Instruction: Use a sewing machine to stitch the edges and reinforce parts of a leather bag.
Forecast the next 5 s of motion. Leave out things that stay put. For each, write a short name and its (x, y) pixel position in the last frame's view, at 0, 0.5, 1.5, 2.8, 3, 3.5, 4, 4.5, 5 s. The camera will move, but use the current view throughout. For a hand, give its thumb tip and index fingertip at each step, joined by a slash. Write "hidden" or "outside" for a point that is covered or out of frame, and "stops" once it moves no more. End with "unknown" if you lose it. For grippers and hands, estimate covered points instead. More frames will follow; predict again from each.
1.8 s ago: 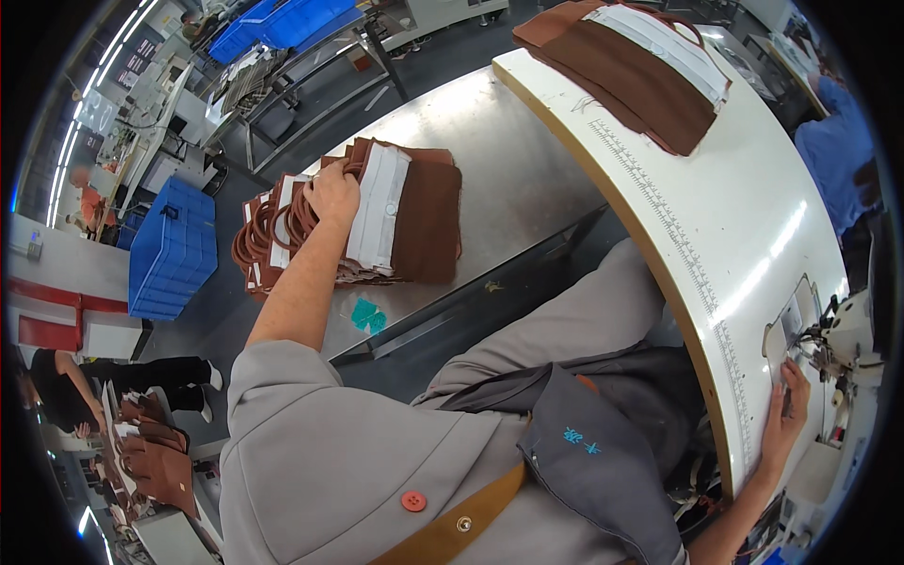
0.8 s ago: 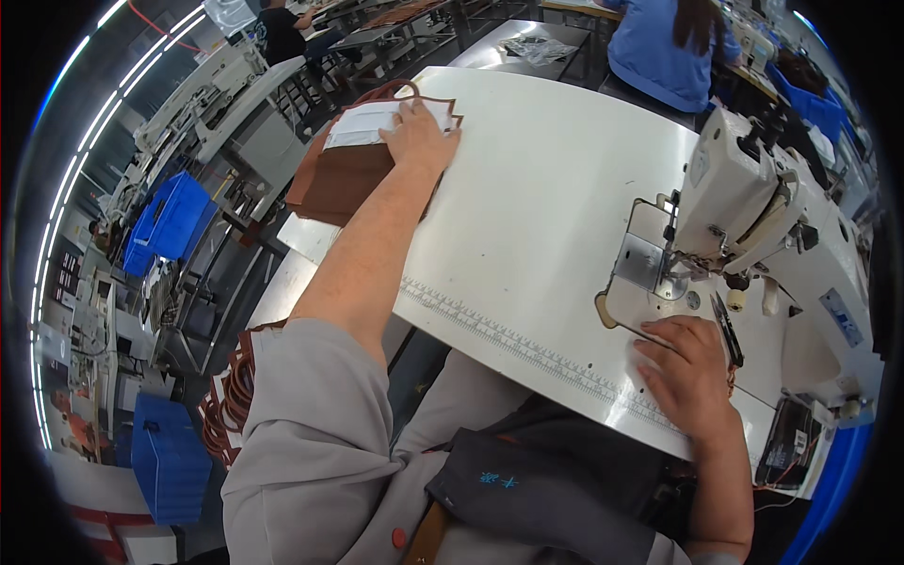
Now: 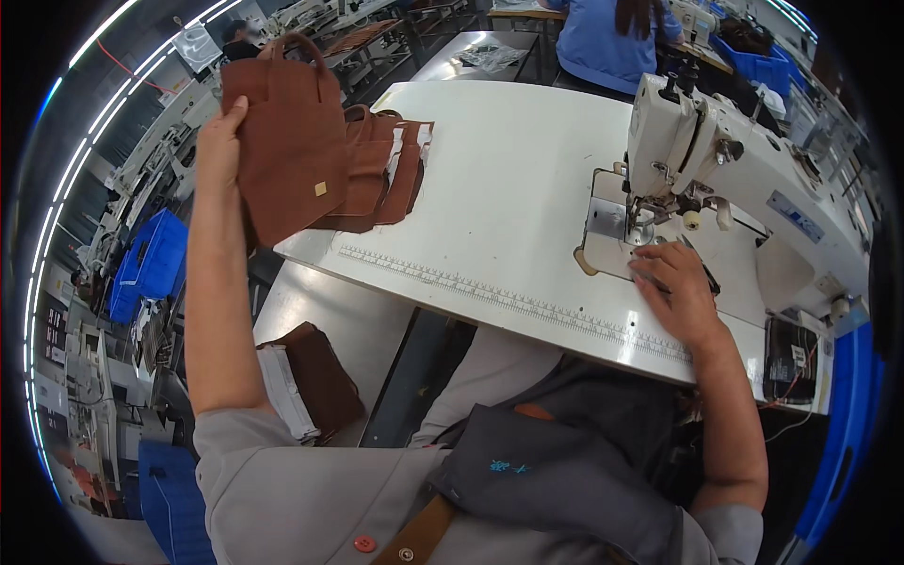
brown leather bag with handles: (287, 148) (502, 282) (522, 288) (529, 287) (528, 286) (522, 288) (520, 289) (521, 287) (503, 287)
left hand: (243, 97)/(259, 93) (433, 206)/(447, 195) (596, 312)/(599, 282) (600, 304)/(605, 281) (597, 291)/(606, 277) (582, 279)/(601, 269) (600, 312)/(596, 275) (599, 315)/(601, 281) (554, 360)/(583, 330)
right hand: (642, 280)/(638, 266) (644, 278)/(641, 264) (615, 277)/(623, 274) (618, 294)/(625, 294) (619, 293)/(625, 292) (625, 286)/(632, 285) (631, 285)/(630, 278) (628, 278)/(626, 265) (622, 307)/(604, 288)

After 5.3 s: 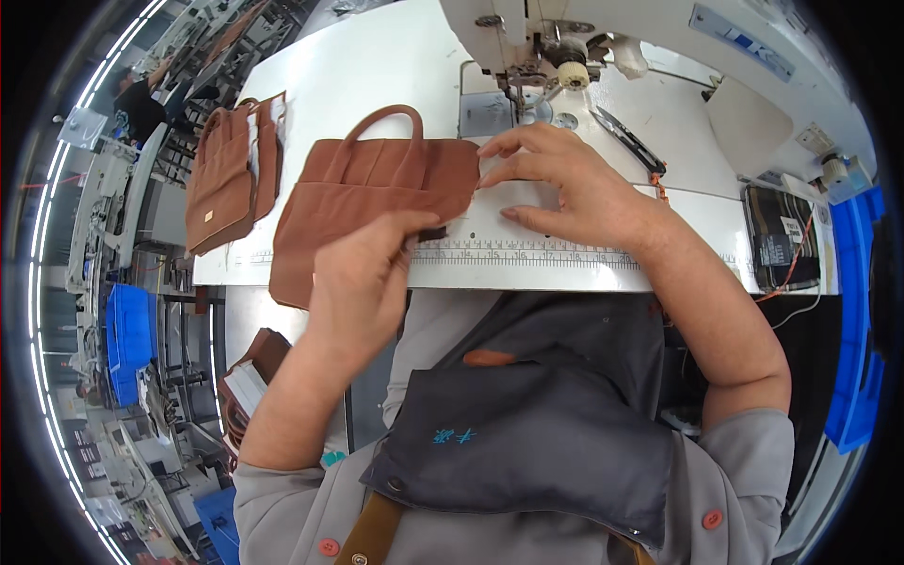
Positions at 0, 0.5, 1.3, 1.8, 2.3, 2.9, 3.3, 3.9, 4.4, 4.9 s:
brown leather bag with handles: (370, 209) (275, 214) (270, 207) (411, 225) (423, 214) (425, 180) (426, 179) (425, 173) (426, 164) (428, 152)
left hand: (402, 243)/(423, 215) (266, 165)/(280, 131) (250, 148)/(266, 108) (514, 279)/(510, 235) (502, 217)/(504, 161) (506, 172)/(505, 125) (501, 167)/(507, 130) (502, 160)/(509, 119) (501, 149)/(505, 111) (508, 245)/(525, 176)
right hand: (513, 213)/(490, 185) (403, 165)/(409, 144) (392, 131)/(392, 117) (535, 192)/(522, 181) (555, 183)/(537, 174) (546, 170)/(538, 151) (540, 171)/(533, 134) (539, 169)/(535, 131) (554, 163)/(548, 138) (573, 151)/(573, 136)

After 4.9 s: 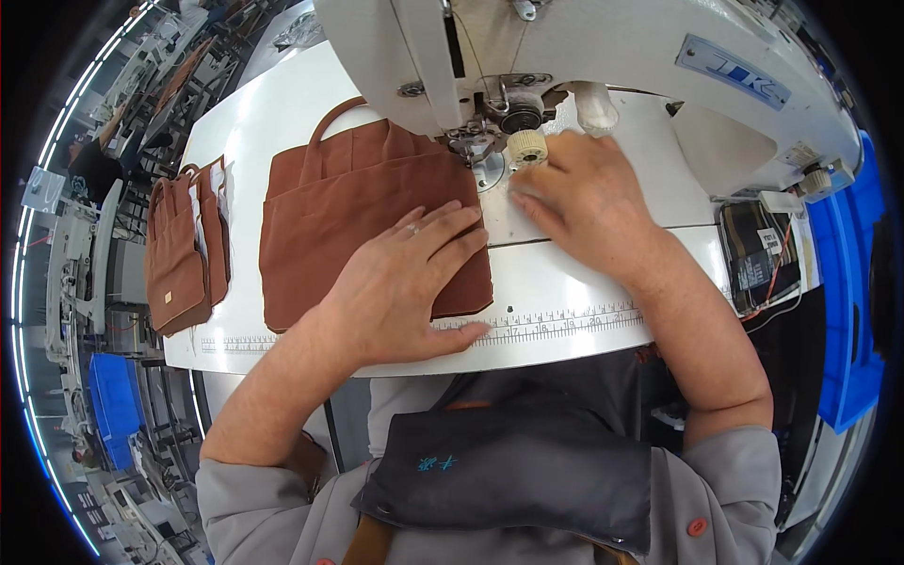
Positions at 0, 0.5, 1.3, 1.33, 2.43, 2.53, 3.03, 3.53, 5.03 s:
black thread snips on orange cord: (596, 186) (588, 177) (506, 208) (506, 208) (510, 197) (509, 196) (507, 204) (509, 192) (511, 187)
left hand: (470, 315)/(481, 239) (444, 282)/(453, 264) (404, 259)/(422, 265) (402, 259)/(419, 264) (452, 251)/(462, 195) (452, 252)/(460, 193) (453, 249)/(463, 190) (456, 253)/(460, 194) (456, 217)/(445, 205)
right hand: (531, 199)/(530, 183) (581, 188)/(583, 163) (501, 215)/(501, 200) (499, 216)/(500, 201) (509, 218)/(504, 205) (509, 216)/(503, 203) (511, 231)/(515, 222) (520, 214)/(521, 207) (519, 210)/(518, 203)

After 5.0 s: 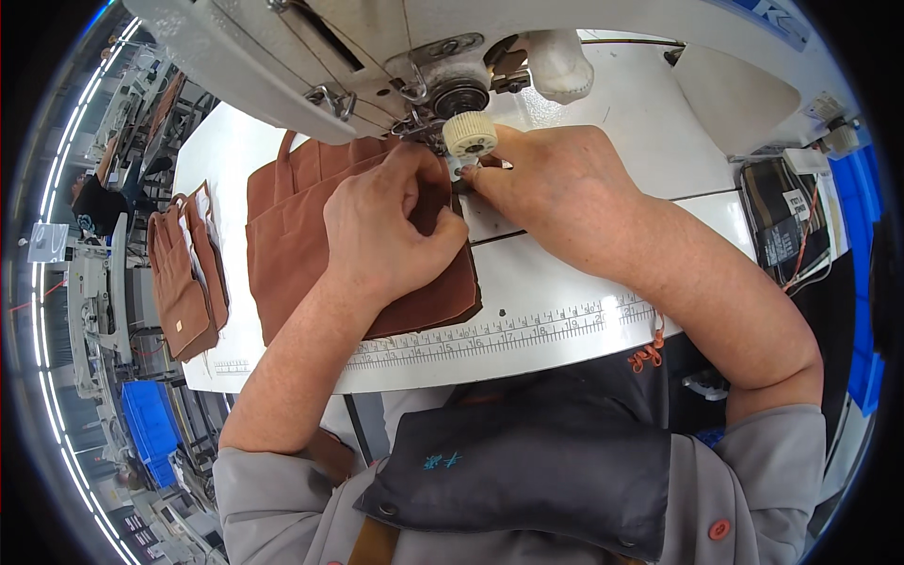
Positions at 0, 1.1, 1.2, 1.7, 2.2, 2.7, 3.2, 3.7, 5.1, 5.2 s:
brown leather bag with handles: (359, 240) (351, 237) (351, 236) (348, 230) (344, 207) (343, 215) (340, 215) stops
black thread snips on orange cord: (475, 181) (508, 225) (506, 226) (510, 217) (517, 193) (499, 166) (492, 237) (488, 246) (513, 279) (517, 275)
left hand: (439, 211)/(425, 199) (447, 257)/(444, 197) (447, 261)/(448, 201) (440, 255)/(450, 198) (440, 225)/(447, 168) (445, 286)/(445, 237) (422, 258)/(429, 256) (433, 274)/(451, 264) (438, 272)/(433, 269) (434, 267)/(427, 265)
right hand: (507, 195)/(505, 186) (513, 210)/(477, 182) (514, 215)/(469, 186) (512, 217)/(470, 183) (514, 195)/(490, 170) (492, 194)/(499, 152) (503, 244)/(507, 226) (505, 254)/(506, 236) (487, 259)/(475, 249) (487, 259)/(469, 250)

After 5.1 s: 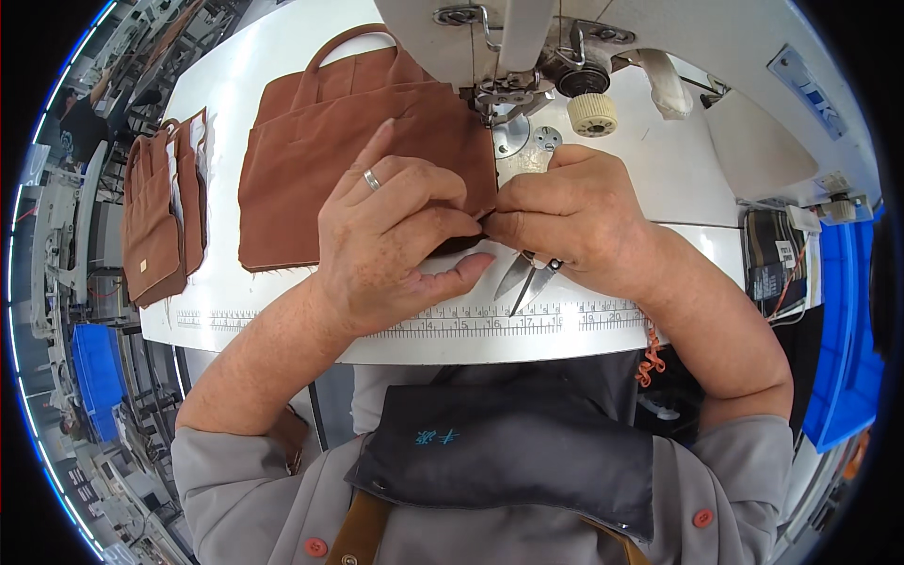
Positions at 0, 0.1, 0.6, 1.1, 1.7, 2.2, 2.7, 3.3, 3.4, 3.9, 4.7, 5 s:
brown leather bag with handles: (364, 161) (363, 161) (361, 162) (358, 164) (354, 165) (358, 161) (363, 156) (351, 111) (353, 104) (351, 95) (349, 92) (334, 126)
black thread snips on orange cord: (540, 266) (544, 262) (547, 273) (545, 283) (533, 268) (515, 287) (547, 272) (540, 202) (538, 199) (553, 169) stops
left hand: (460, 245)/(461, 241) (456, 240)/(454, 235) (458, 243)/(458, 243) (461, 235)/(457, 233) (459, 237)/(460, 243) (439, 259)/(466, 236) (434, 263)/(480, 240) (437, 166)/(484, 155) (433, 151)/(480, 143) (422, 132)/(481, 130) (418, 129)/(476, 125) (432, 155)/(481, 132)
right hand: (516, 241)/(507, 228) (515, 241)/(501, 228) (523, 238)/(509, 227) (522, 236)/(516, 222) (523, 227)/(510, 210) (516, 252)/(509, 239) (527, 268)/(516, 247) (528, 209)/(504, 164) (532, 210)/(507, 158) (562, 179)/(536, 144) (549, 181)/(546, 156) (545, 182)/(542, 153)

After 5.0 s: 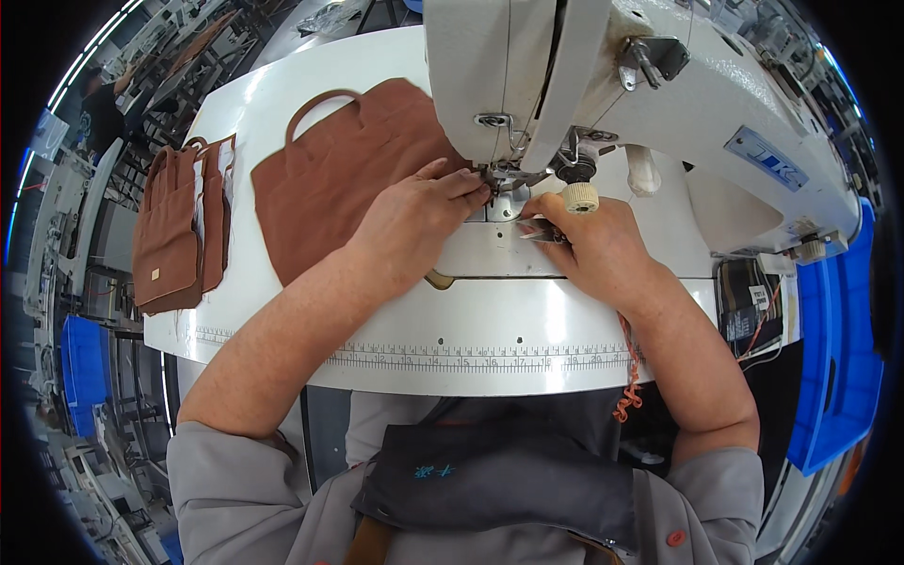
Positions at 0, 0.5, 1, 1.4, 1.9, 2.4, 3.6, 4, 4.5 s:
brown leather bag with handles: (362, 177) (355, 229) (374, 289) (380, 290) (384, 291) (393, 289) (403, 311) stops
black thread snips on orange cord: (548, 232) (540, 230) (532, 241) (531, 239) (532, 235) (555, 219) (525, 406) (525, 412) (527, 415)
left hand: (445, 213)/(488, 195) (445, 219)/(478, 191) (485, 261)/(486, 196) (482, 255)/(479, 193) (483, 249)/(477, 189) (490, 237)/(474, 183) (461, 414)/(469, 411) (459, 412)/(470, 406) (461, 419)/(474, 405)
right hand: (540, 242)/(539, 216) (538, 238)/(531, 211) (531, 249)/(508, 205) (532, 250)/(510, 206) (534, 244)/(517, 209) (557, 226)/(546, 203) (474, 415)/(472, 420) (474, 422)/(468, 429) (478, 422)/(468, 421)

